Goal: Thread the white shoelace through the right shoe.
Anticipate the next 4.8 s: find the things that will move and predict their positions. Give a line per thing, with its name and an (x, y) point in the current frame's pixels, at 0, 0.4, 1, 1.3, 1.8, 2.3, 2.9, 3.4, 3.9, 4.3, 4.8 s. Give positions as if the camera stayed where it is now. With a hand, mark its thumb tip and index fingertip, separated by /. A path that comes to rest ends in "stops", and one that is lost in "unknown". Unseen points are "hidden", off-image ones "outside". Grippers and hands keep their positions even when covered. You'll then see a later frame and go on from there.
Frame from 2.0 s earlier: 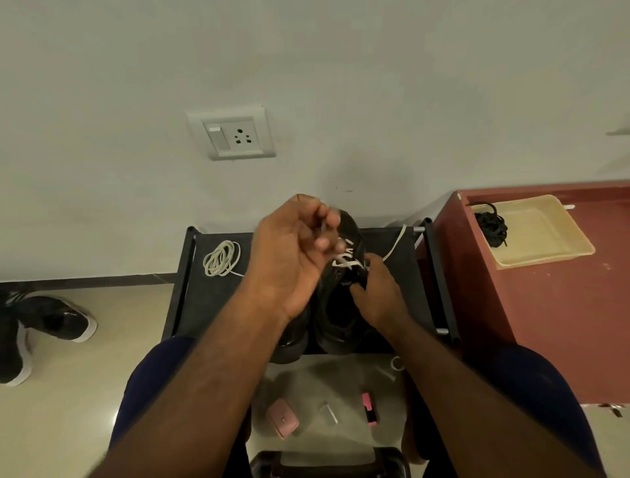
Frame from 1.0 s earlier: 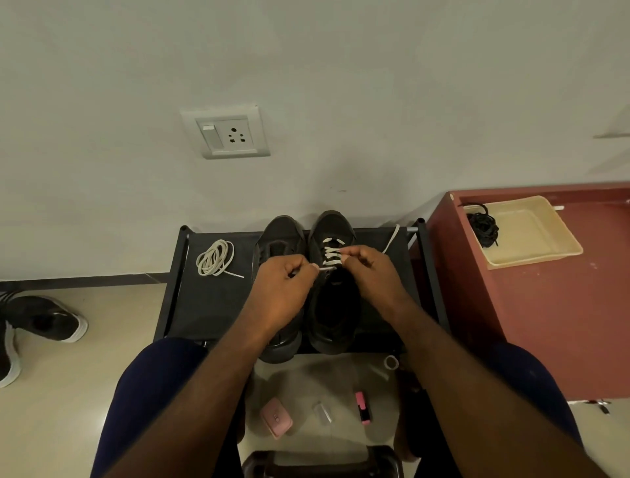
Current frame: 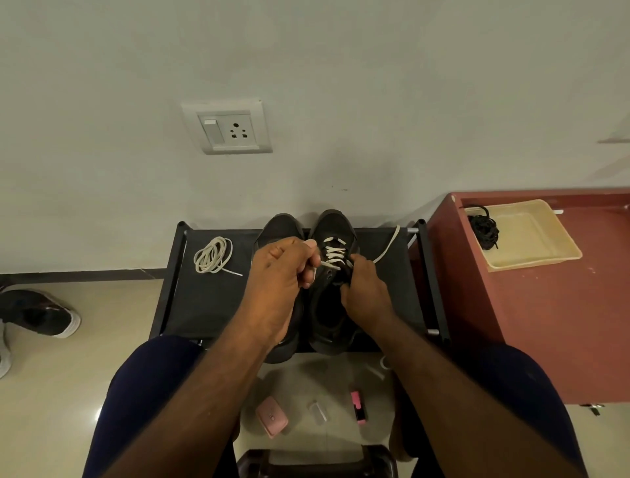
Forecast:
white shoelace: (335, 257) (335, 253) (323, 247) (338, 250) (345, 244) (342, 262) (332, 254) (330, 253) stops
left hand: (313, 241)/(317, 271) (306, 235)/(324, 244) (326, 245)/(329, 241) (319, 252)/(317, 233) (345, 253)/(338, 192) (335, 286)/(319, 263) (316, 272)/(319, 277) (308, 273)/(313, 271) (314, 272)/(319, 270) (308, 269)/(317, 275) (307, 270)/(318, 272)
right hand: (343, 283)/(349, 257) (338, 277)/(354, 241) (334, 248)/(328, 248) (358, 233)/(358, 217) (350, 247)/(346, 253) (400, 199)/(417, 214) (329, 268)/(325, 269) (321, 271)/(321, 274) (326, 269)/(324, 273) (324, 272)/(320, 266) (316, 272)/(317, 269)

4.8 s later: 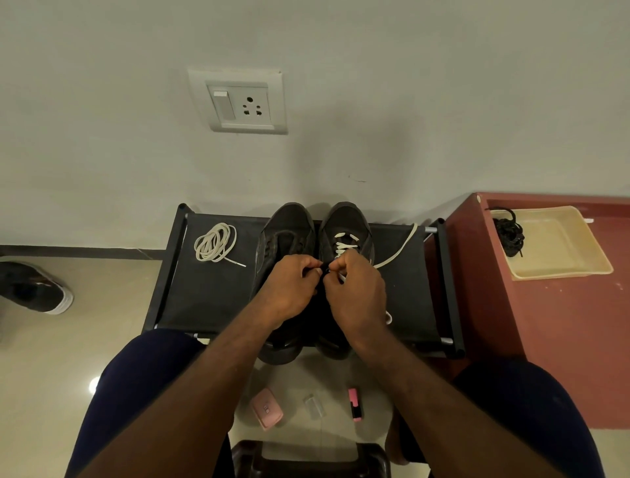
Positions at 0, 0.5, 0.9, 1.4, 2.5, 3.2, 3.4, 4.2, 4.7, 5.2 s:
black sneaker with white lacing: (335, 279) (336, 278) (335, 279) (336, 282) (340, 280) (345, 280) (344, 280) (347, 275) stops
left hand: (319, 269)/(330, 271) (318, 266)/(328, 270) (319, 266)/(329, 267) (323, 259)/(327, 267) (315, 221)/(320, 249) (336, 268)/(337, 271) (330, 267)/(331, 273) (343, 264)/(339, 269) (332, 263)/(328, 272) (347, 275)/(339, 279)
right hand: (329, 271)/(329, 268) (335, 275)/(341, 265) (334, 273)/(340, 263) (336, 272)/(338, 254) (328, 301)/(341, 249) (354, 259)/(360, 260) (339, 279)/(354, 272) (345, 280)/(347, 257) (344, 282)/(337, 252) (347, 279)/(334, 265)

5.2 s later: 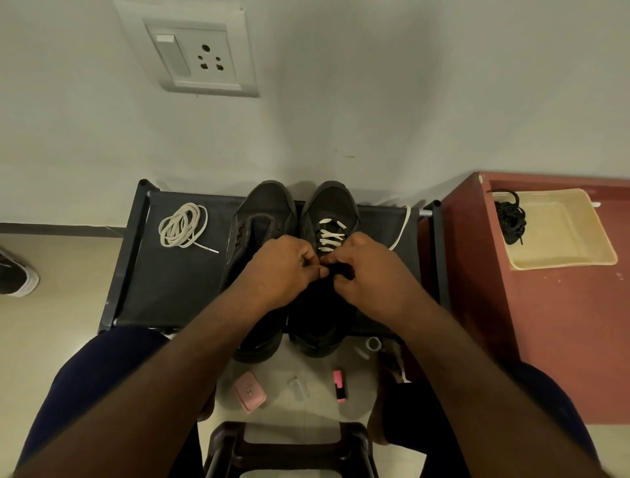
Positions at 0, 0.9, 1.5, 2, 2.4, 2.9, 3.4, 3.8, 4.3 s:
white shoelace: (330, 241) (333, 243) (332, 243) (333, 241) (295, 251) (321, 238) (327, 240) (327, 239) (325, 233)
left hand: (329, 268)/(320, 273) (297, 231)/(297, 224) (313, 224)/(318, 214) (314, 234)/(318, 223) (311, 201)/(327, 214) (271, 214)/(289, 224) (289, 189)/(297, 176) (317, 215)/(320, 208) (314, 231)/(320, 219)
right hand: (329, 273)/(315, 255) (385, 229)/(387, 237) (372, 236)/(382, 227) (362, 243)/(378, 235) (312, 276)/(304, 271) (382, 210)/(384, 197) (353, 237)/(345, 245) (341, 239)/(337, 253) (331, 255)/(330, 258)

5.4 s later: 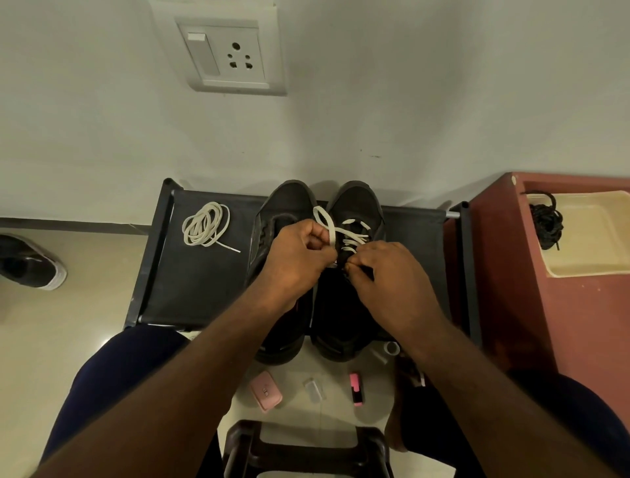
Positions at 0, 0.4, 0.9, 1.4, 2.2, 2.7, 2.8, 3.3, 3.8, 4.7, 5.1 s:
white shoelace: (345, 235) (342, 233) (344, 233) (345, 234) (342, 234) (338, 232) (347, 236) (372, 273) (376, 264) (394, 276) (375, 273)
black sneaker with white lacing: (344, 273) (343, 273) (340, 273) (343, 274) (344, 276) (342, 276) (343, 277) (350, 277) (354, 277) (364, 298) (364, 298)
left hand: (334, 250)/(337, 243) (334, 253)/(335, 250) (340, 254)/(343, 240) (340, 253)/(337, 243) (331, 249)/(328, 235) (335, 252)/(330, 235) (337, 255)/(328, 227) (344, 259)/(344, 235) (347, 264)/(345, 252) (407, 309)/(414, 225) (361, 279)/(352, 236)
right hand: (347, 262)/(346, 273) (346, 265)/(343, 270) (351, 268)/(347, 265) (351, 254)/(350, 257) (341, 258)/(347, 269) (345, 263)/(348, 267) (354, 260)/(354, 264) (438, 215)/(439, 233) (454, 227)/(442, 244) (404, 290)/(396, 298) (415, 239)/(420, 253)

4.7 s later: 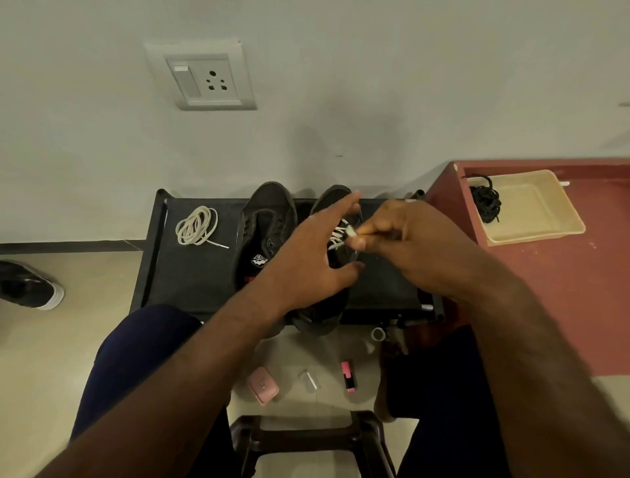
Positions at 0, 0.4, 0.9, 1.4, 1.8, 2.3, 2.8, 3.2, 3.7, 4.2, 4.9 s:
white shoelace: (344, 234) (332, 237) (328, 239) (333, 236) (333, 233) stops
left hand: (360, 264)/(359, 198) (321, 242)/(313, 211) (313, 252)/(316, 247) (337, 256)/(335, 255) (340, 251)/(338, 252) (338, 247)/(334, 251) (340, 251)/(339, 255) (340, 251)/(340, 257) (333, 259)/(342, 237) (350, 263)/(339, 239) (318, 245)/(305, 266)
right hand: (351, 243)/(346, 249) (358, 206)/(363, 216) (340, 271)/(349, 263) (349, 262)/(345, 257) (346, 261)/(345, 255) (344, 260)/(344, 253) (345, 259)/(345, 253) (350, 251)/(343, 253) (346, 248)/(340, 251) (359, 278)/(361, 291) (394, 220)/(403, 219)

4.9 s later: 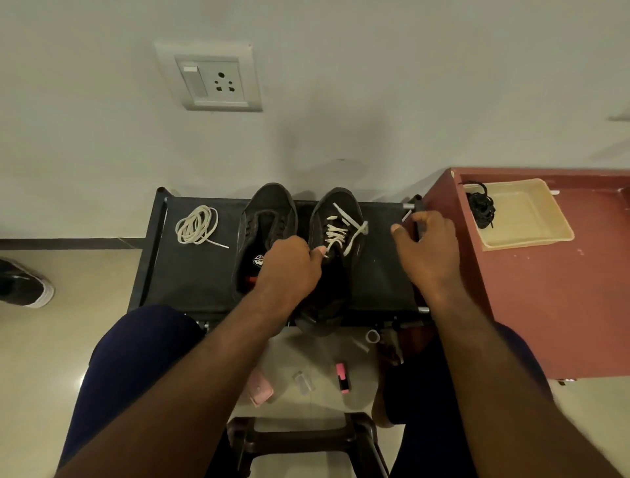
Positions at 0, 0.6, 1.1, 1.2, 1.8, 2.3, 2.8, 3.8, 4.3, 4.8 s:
white shoelace: (341, 234) (335, 235) (335, 239) (335, 237) (333, 241) (332, 245) (331, 248) (338, 242) (327, 232) (334, 244)
black sneaker with white lacing: (333, 258) (337, 260) (338, 265) (338, 264) (334, 271) (330, 276) (331, 280) stops
left hand: (322, 245)/(308, 266) (316, 233)/(312, 242) (322, 253)/(321, 261) (319, 248)/(316, 258) (331, 251)/(322, 259) (319, 263)/(317, 264) (329, 266)/(325, 266) (345, 253)/(328, 247) (329, 254)/(341, 243) (330, 258)/(333, 255)
right hand: (396, 223)/(404, 222) (355, 240)/(355, 249) (341, 250)/(344, 254) (345, 248)/(348, 254) (350, 257)/(354, 265) (341, 269)/(341, 275) (339, 266)/(345, 274) (369, 254)/(366, 250) (336, 251)/(331, 251) (342, 252)/(339, 255)

